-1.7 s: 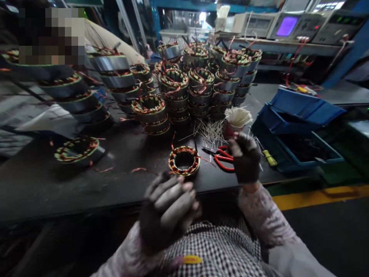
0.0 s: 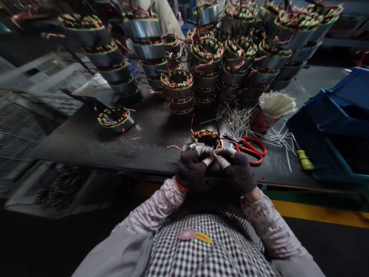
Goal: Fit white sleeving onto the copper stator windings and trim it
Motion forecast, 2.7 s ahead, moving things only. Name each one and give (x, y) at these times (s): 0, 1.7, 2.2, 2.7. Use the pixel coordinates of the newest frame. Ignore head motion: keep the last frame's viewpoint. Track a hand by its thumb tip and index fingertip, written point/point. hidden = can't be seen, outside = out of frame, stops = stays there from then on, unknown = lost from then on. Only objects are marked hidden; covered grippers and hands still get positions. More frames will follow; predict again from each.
copper-wound stator ring: (206, 143) (219, 147) stops
left hand: (213, 155)/(213, 156) (221, 160)/(221, 155) (217, 160)/(221, 152) (215, 155)/(217, 145)
right hand: (217, 159)/(215, 158) (257, 108)/(261, 105) (258, 177)/(250, 169) (235, 205)/(231, 197)

